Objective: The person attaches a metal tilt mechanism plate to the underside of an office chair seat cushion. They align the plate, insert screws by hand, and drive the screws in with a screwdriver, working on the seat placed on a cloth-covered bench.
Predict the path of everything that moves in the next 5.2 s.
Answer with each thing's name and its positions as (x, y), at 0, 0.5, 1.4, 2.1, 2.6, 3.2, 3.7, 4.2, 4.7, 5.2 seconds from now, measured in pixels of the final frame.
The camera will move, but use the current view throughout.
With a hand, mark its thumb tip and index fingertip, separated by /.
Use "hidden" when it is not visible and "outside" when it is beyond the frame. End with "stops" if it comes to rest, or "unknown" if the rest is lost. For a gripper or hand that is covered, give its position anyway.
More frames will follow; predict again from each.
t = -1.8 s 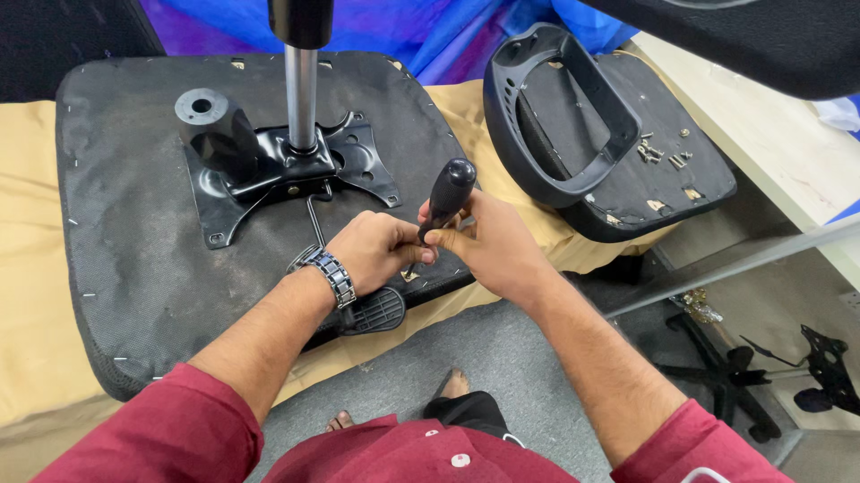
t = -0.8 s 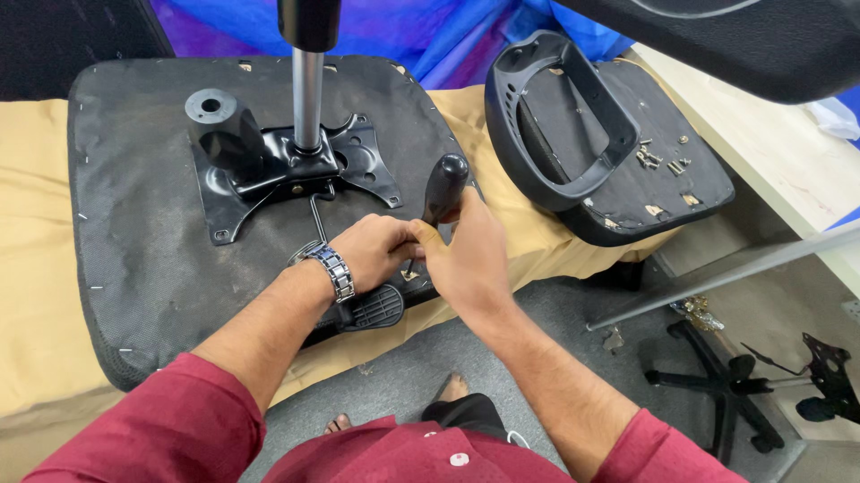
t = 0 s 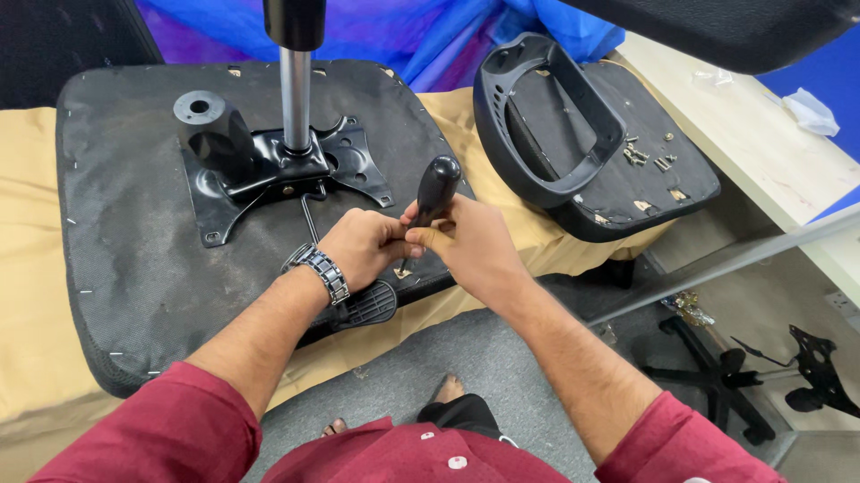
left hand: (419, 252)/(415, 245) (422, 247)/(429, 239) (419, 246)/(423, 238) (420, 254)/(416, 249) (422, 258)/(414, 254) (416, 258)/(412, 254) (418, 265)/(407, 261) (417, 269)/(413, 262) stops
right hand: (413, 234)/(411, 215) (405, 224)/(415, 212) (416, 224)/(425, 205) (408, 236)/(412, 203) (405, 232)/(421, 205) (398, 230)/(403, 210) (404, 239)/(415, 214) (412, 224)/(420, 203) (416, 231)/(427, 207) (416, 231)/(429, 218)

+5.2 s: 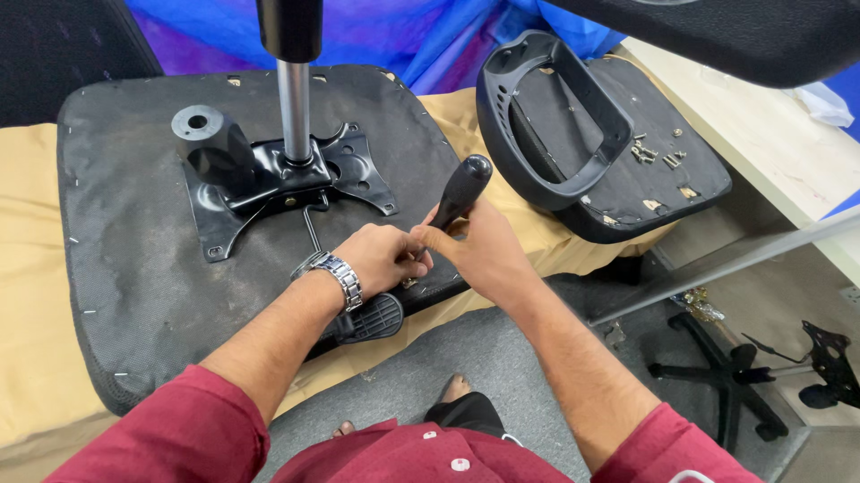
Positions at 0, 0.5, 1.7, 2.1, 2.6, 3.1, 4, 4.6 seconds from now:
right hand: (424, 235)/(437, 222) (421, 241)/(418, 211) (413, 245)/(423, 222) (425, 236)/(419, 207) (420, 248)/(431, 221) (433, 239)/(422, 209) (429, 241)/(429, 214) (426, 241)/(424, 208)

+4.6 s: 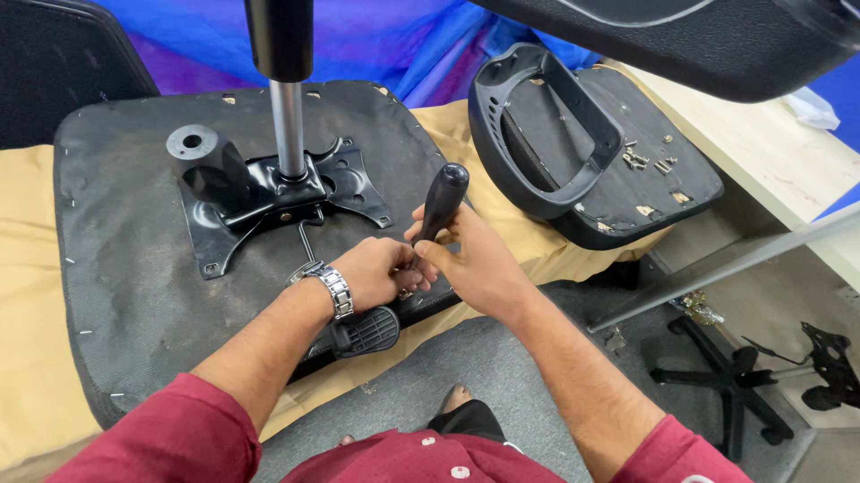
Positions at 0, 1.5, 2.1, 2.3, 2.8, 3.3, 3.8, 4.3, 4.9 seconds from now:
black-handled screwdriver: (433, 224) (440, 220) (445, 223) (439, 222) (436, 223) (419, 218) (423, 225) (415, 220) (432, 224)
right hand: (422, 251)/(420, 219) (423, 240)/(430, 216) (422, 244)/(436, 222) (423, 249)/(430, 216) (413, 252)/(430, 226) (409, 247)/(413, 219) (407, 249)/(406, 221) (403, 254)/(396, 223) (408, 249)/(416, 222)

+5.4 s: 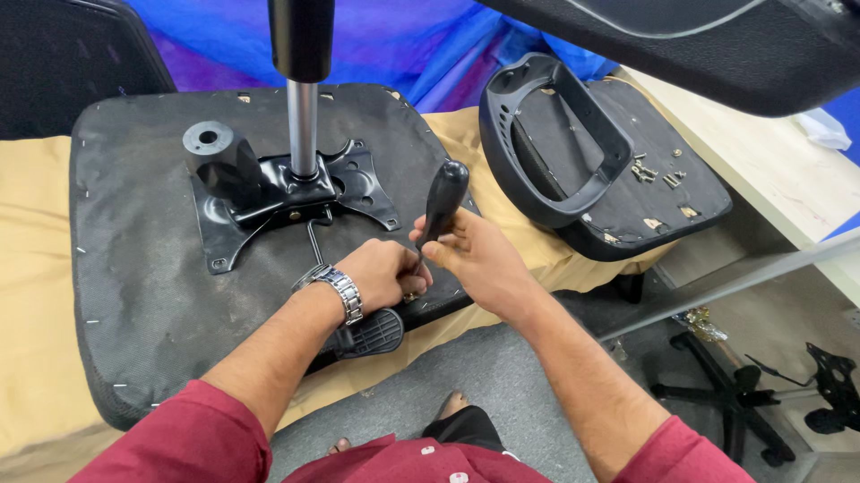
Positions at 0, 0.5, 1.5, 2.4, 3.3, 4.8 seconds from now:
black-handled screwdriver: (435, 221) (462, 214) (451, 230) (431, 233) (433, 231) (428, 226)
right hand: (419, 250)/(415, 227) (442, 227)/(444, 217) (426, 247)/(433, 234) (413, 248)/(432, 220) (409, 253)/(424, 226) (415, 251)/(413, 223)

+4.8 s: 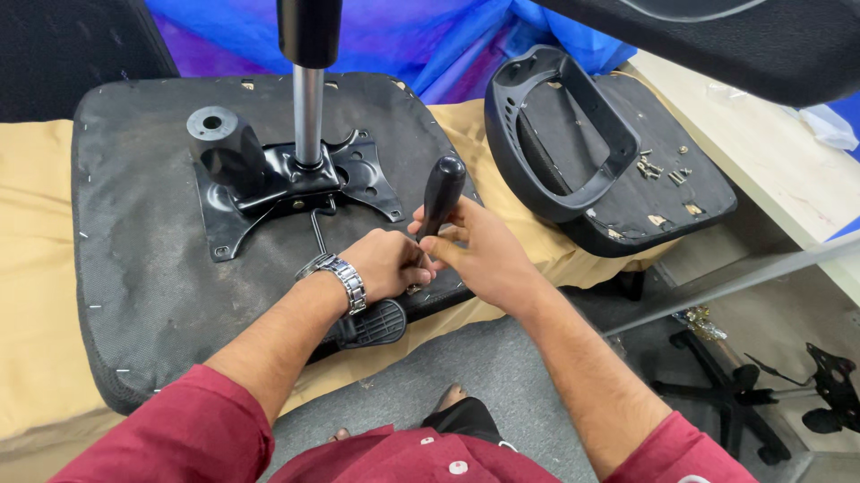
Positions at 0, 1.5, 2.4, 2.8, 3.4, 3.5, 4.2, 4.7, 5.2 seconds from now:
black-handled screwdriver: (433, 219) (437, 215) (432, 216) (437, 218) (438, 218) (437, 225) (450, 228) (429, 216) (442, 227)
right hand: (420, 243)/(418, 215) (421, 236)/(439, 213) (418, 239)/(424, 217) (416, 244)/(433, 215) (418, 236)/(419, 209) (416, 242)/(433, 211) (418, 252)/(430, 234) (420, 247)/(413, 218) (412, 252)/(433, 223)

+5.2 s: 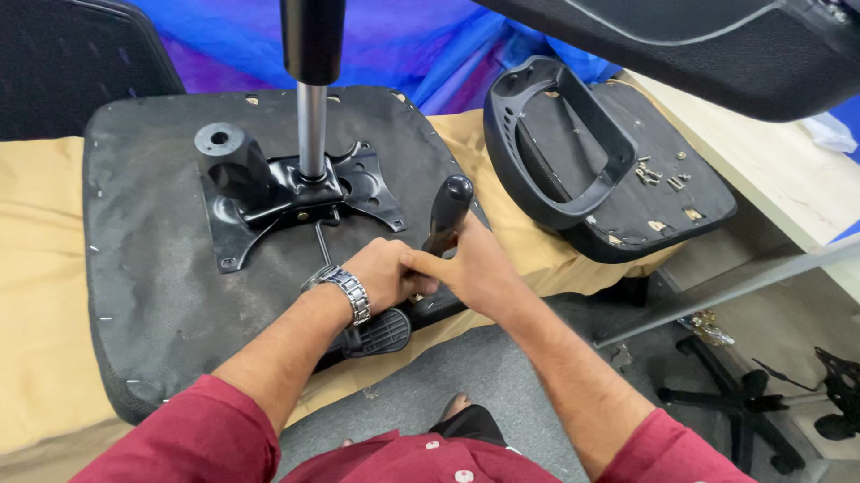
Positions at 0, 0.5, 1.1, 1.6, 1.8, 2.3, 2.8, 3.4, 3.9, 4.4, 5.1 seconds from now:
black-handled screwdriver: (439, 232) (432, 220) (425, 218) (429, 219) (454, 211) (480, 214) (473, 235) (488, 257) (480, 257) (456, 261) (370, 313)
small metal bolt: (673, 184) (673, 184) (673, 184) (673, 184) (673, 184) (673, 184) (673, 184) (673, 184) (673, 184) (508, 268) (298, 376)
left hand: (428, 285)/(425, 278) (431, 279)/(424, 277) (433, 274)/(432, 275) (427, 278)/(418, 273) (431, 268)/(427, 263) (454, 295)/(449, 286) (440, 336)/(439, 318) (426, 354)/(425, 351) (372, 338)/(377, 341) (376, 331)/(382, 326) (328, 317)/(345, 304)
right hand: (410, 257)/(430, 228) (411, 244)/(409, 220) (416, 236)/(418, 221) (417, 244)/(429, 224) (434, 224)/(446, 202) (467, 221)/(468, 216) (462, 238)/(461, 236) (463, 250)/(469, 249) (457, 269)/(468, 256) (428, 261)/(434, 269) (342, 318)/(345, 327)

